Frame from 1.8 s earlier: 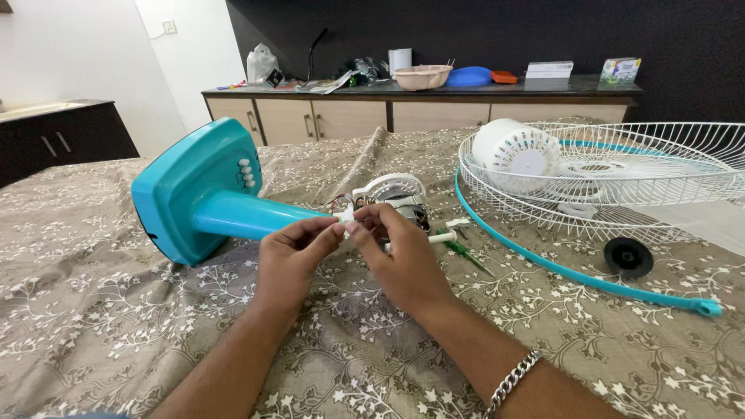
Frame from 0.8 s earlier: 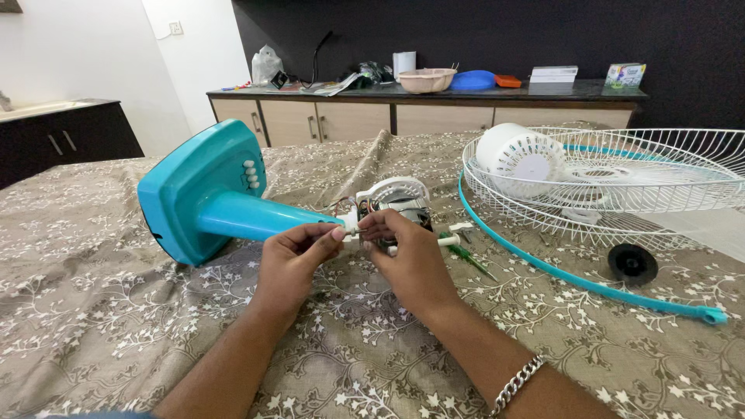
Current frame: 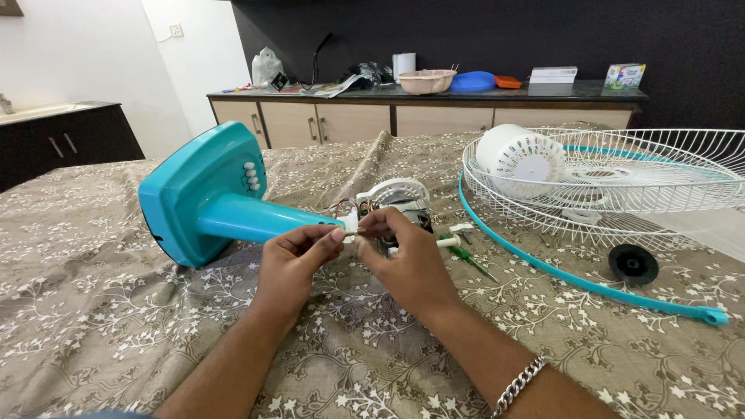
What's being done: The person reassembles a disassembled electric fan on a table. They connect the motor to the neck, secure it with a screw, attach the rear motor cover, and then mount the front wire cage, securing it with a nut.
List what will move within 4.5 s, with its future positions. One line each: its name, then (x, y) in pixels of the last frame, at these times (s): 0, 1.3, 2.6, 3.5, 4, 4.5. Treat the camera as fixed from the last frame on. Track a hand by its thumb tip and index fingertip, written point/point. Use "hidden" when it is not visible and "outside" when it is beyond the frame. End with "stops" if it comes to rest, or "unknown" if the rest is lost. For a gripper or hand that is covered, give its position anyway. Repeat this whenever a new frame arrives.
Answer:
small metal bolt: (354, 234) (356, 238) (342, 241) stops
left hand: (335, 237)/(340, 232) (342, 236)/(350, 240) (328, 227)/(334, 265) (328, 225)/(342, 272) (331, 230)/(332, 270) (334, 230)/(339, 249)
right hand: (356, 244)/(364, 227) (358, 246)/(358, 231) (354, 252)/(351, 238) (354, 249)/(351, 239) (349, 255)/(347, 249) (354, 249)/(354, 241)

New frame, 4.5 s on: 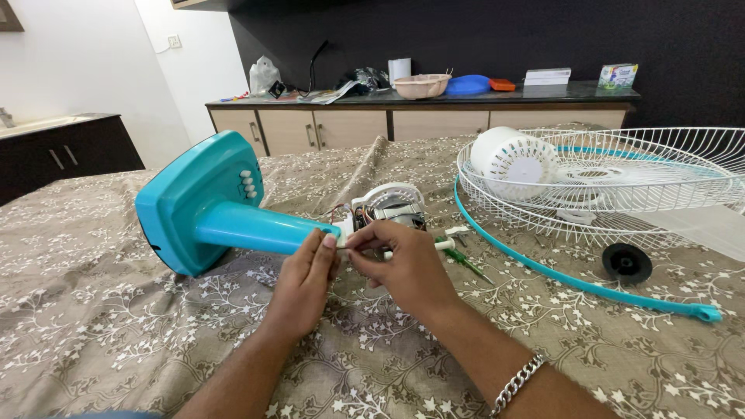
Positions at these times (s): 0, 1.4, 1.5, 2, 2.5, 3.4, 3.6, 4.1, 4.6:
teal fan base with neck: (218, 215) (218, 215) (218, 215) (218, 215) (217, 215) (210, 217) (206, 220) (199, 218) (197, 226)
left hand: (331, 236)/(337, 255) (340, 246)/(328, 239) (338, 252)/(328, 243) (344, 260)/(343, 251) (272, 222)/(229, 249) (306, 230)/(309, 237) (307, 235)/(311, 240) (309, 237)/(319, 237) (298, 231)/(320, 240)
right hand: (350, 255)/(350, 247) (375, 220)/(369, 250) (368, 229)/(359, 255) (352, 239)/(347, 248) (352, 229)/(340, 234) (463, 200)/(467, 209) (460, 212)/(472, 232) (463, 223)/(467, 203) (459, 239)/(466, 235)

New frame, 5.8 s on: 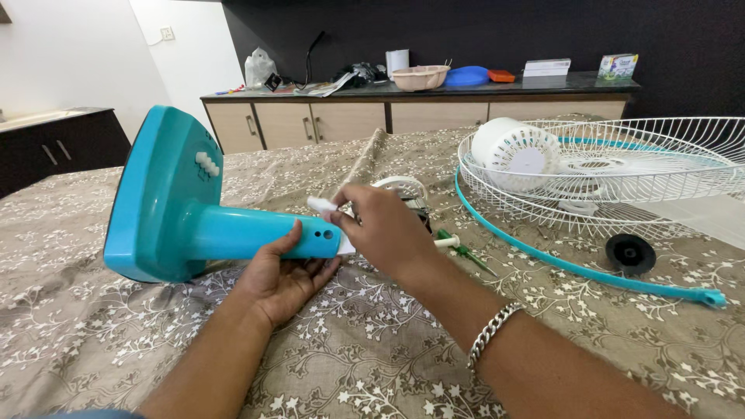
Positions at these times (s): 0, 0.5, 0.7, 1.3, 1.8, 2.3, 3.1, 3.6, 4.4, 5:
teal fan base with neck: (194, 221) (192, 221) (192, 221) (195, 220) (196, 221) (196, 219) (196, 221) (202, 213) (198, 205) (211, 206)
fan motor with white bracket: (410, 204) (410, 204) (410, 204) (410, 204) (410, 204) (410, 204) (410, 204) (403, 190) (413, 192) (418, 193)
white wing knob screw: (322, 206) (316, 221) (320, 222) (319, 230) (319, 230) (322, 227) (319, 226) stops
right hand: (328, 217)/(341, 212) (318, 231)/(332, 226) (323, 231)/(333, 225) (312, 265)/(337, 221) (303, 253)/(312, 198) (304, 247)/(337, 234) (314, 243)/(344, 222) (354, 265)/(339, 213) (350, 261)/(355, 213) (353, 255)/(357, 197)

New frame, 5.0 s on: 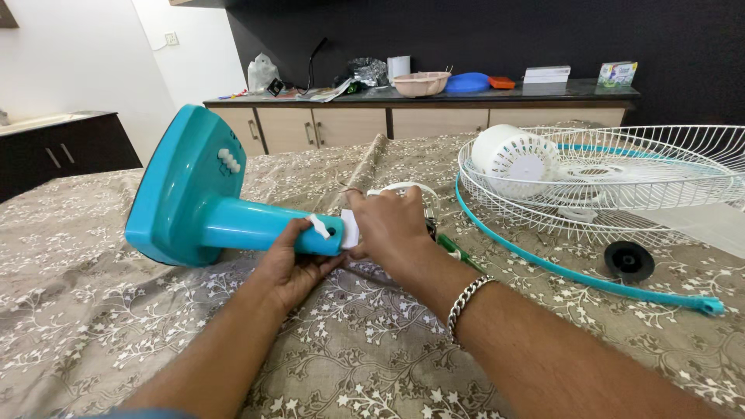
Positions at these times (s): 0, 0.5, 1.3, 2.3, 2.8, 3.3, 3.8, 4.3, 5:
fan motor with white bracket: (419, 201) (408, 248) (408, 260) (406, 257) (406, 257) (406, 257) (406, 257) (406, 257) (412, 206)
small metal bolt: hidden hidden (345, 265) (349, 254) (351, 248) (344, 225) (334, 232) hidden hidden
right hand: (353, 262)/(358, 204) (356, 221)/(354, 225) (344, 211)/(348, 221) (350, 289)/(345, 287) (346, 245)/(351, 232) (346, 233)/(345, 223) (342, 227)/(337, 226) (336, 237)/(344, 225) (341, 252)/(331, 235)

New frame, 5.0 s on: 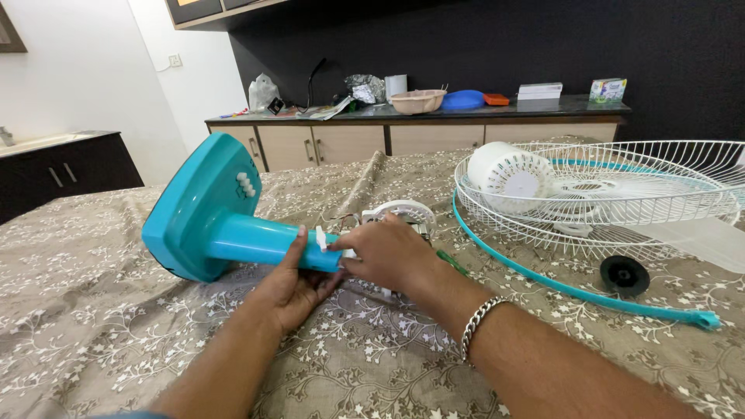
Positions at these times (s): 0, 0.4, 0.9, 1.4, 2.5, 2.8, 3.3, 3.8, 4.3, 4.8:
teal fan base with neck: (223, 227) (226, 224) (223, 225) (210, 215) (221, 214) (226, 215) (222, 218) (214, 220) (197, 236) (172, 267)
fan motor with white bracket: (410, 219) (410, 219) (395, 276) (404, 275) (408, 276) (411, 278) (411, 284) (424, 228) (421, 231) (386, 262)
left hand: (302, 229)/(322, 241) (323, 242)/(329, 244) (325, 236)/(319, 244) (327, 232)/(314, 227) (338, 231)/(297, 227) (343, 229)/(299, 229) (336, 246)/(339, 254) (329, 250)/(331, 250) (298, 210)/(328, 244) (308, 217)/(324, 236)
right hand: (341, 265)/(331, 249) (339, 254)/(332, 243) (344, 223)/(349, 206) (341, 243)/(344, 207) (350, 242)/(362, 201) (348, 239)/(363, 201) (347, 255)/(358, 219) (346, 254)/(357, 219) (339, 260)/(348, 234) (387, 153)/(385, 176)

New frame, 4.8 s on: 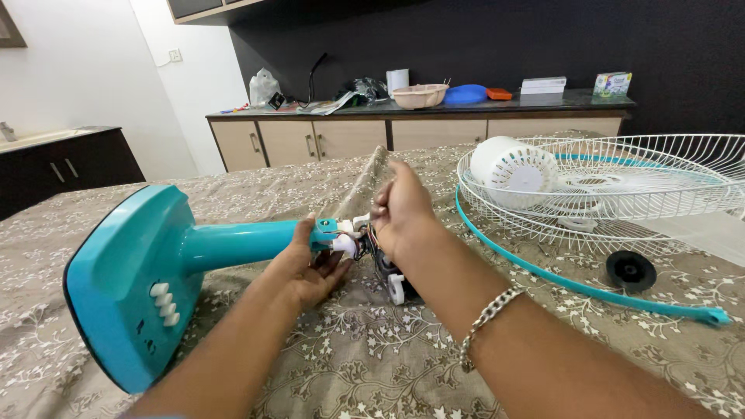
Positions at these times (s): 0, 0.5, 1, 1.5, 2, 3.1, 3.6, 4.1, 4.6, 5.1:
teal fan base with neck: (172, 265) (167, 232) (164, 233) (159, 238) stops
fan motor with white bracket: (389, 265) (414, 245) stops
left hand: (311, 217)/(326, 237) (309, 225)/(319, 242) (295, 226)/(316, 238) (283, 236)/(310, 239) (280, 231)/(308, 235) (278, 231)/(309, 236) stops
right hand: (391, 155)/(389, 178) (385, 209)/(387, 182) (344, 220)/(334, 216) (318, 229)/(310, 228) (328, 232)/(319, 225) (316, 244)/(322, 241) (317, 250)/(328, 242) (314, 248)/(329, 245) (316, 257)/(324, 246) (314, 251)/(331, 248)

